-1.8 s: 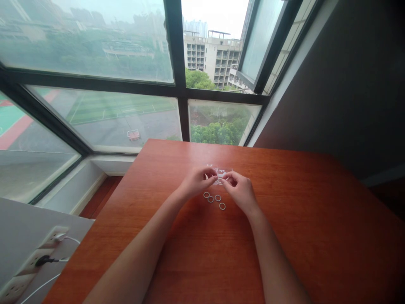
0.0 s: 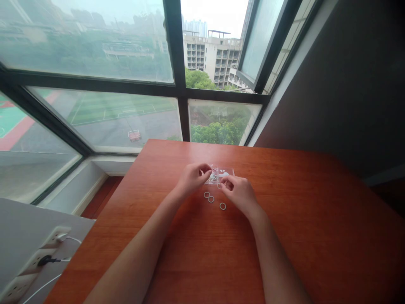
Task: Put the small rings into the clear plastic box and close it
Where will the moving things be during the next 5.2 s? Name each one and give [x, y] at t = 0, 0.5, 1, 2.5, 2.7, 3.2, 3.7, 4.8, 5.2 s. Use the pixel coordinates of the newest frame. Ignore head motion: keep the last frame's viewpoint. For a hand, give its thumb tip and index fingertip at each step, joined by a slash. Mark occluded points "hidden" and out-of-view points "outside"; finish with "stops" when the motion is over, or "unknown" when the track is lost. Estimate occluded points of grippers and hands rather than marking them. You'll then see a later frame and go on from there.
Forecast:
small white ring: [211, 199] [211, 199] [211, 199] [219, 182] [222, 179] [220, 178] hidden hidden hidden
small white ring: [207, 195] [207, 195] [207, 195] [207, 195] [207, 195] [207, 195] [207, 195] [208, 198] [216, 186]
left hand: [211, 172]/[212, 173] [220, 181]/[219, 183] [212, 173]/[212, 174] [208, 170]/[209, 171] [209, 171]/[210, 172] [219, 180]/[219, 182] [213, 174]/[213, 175] [208, 170]/[209, 171] [210, 171]/[211, 173]
right hand: [223, 186]/[221, 185] [224, 181]/[222, 181] [224, 183]/[221, 183] [222, 183]/[220, 183] [224, 181]/[223, 181] [224, 180]/[224, 181] [223, 181]/[223, 182] [211, 197]/[212, 197] [219, 185]/[218, 186]

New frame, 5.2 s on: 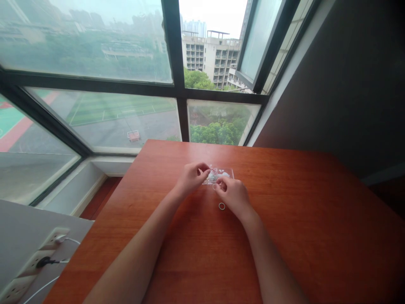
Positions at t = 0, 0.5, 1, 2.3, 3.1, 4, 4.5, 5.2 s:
small white ring: [215, 187] [220, 177] hidden hidden hidden hidden hidden hidden
small white ring: [222, 206] [222, 206] [222, 206] [219, 200] [220, 179] hidden hidden hidden
left hand: [209, 171]/[210, 173] [219, 178]/[219, 179] [214, 175]/[214, 177] [208, 173]/[209, 174] [221, 181]/[220, 183] [206, 169]/[202, 163] [208, 185]/[204, 164] [209, 185]/[205, 166]
right hand: [218, 186]/[217, 186] [224, 179]/[224, 178] [225, 179]/[223, 178] [223, 198]/[219, 199] [224, 181]/[222, 180] [233, 179]/[231, 178] [235, 180]/[234, 175] [233, 179]/[233, 170]

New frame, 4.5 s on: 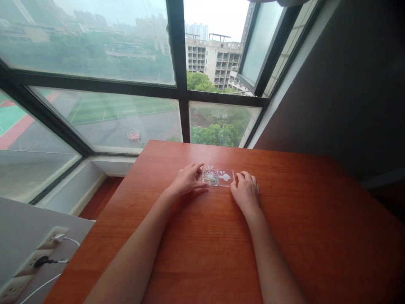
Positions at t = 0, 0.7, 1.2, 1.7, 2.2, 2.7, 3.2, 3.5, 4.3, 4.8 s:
left hand: [209, 186]/[205, 165] [210, 186]/[206, 167] [214, 187]/[210, 169] [215, 188]/[210, 174] [216, 188]/[212, 166] [215, 188]/[213, 169] stops
right hand: [235, 182]/[235, 177] [234, 181]/[234, 172] [218, 183]/[220, 176] [218, 185]/[218, 175] [218, 184]/[217, 174] [221, 182]/[222, 171] [218, 185]/[218, 175] stops

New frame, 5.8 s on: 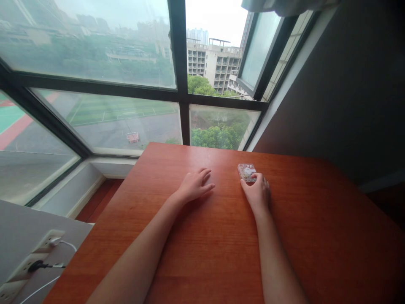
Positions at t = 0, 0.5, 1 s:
left hand: [214, 185]/[213, 173] [213, 186]/[214, 175] [218, 190]/[220, 178]
right hand: [245, 180]/[252, 178] [244, 180]/[253, 178] [233, 177]/[229, 181]

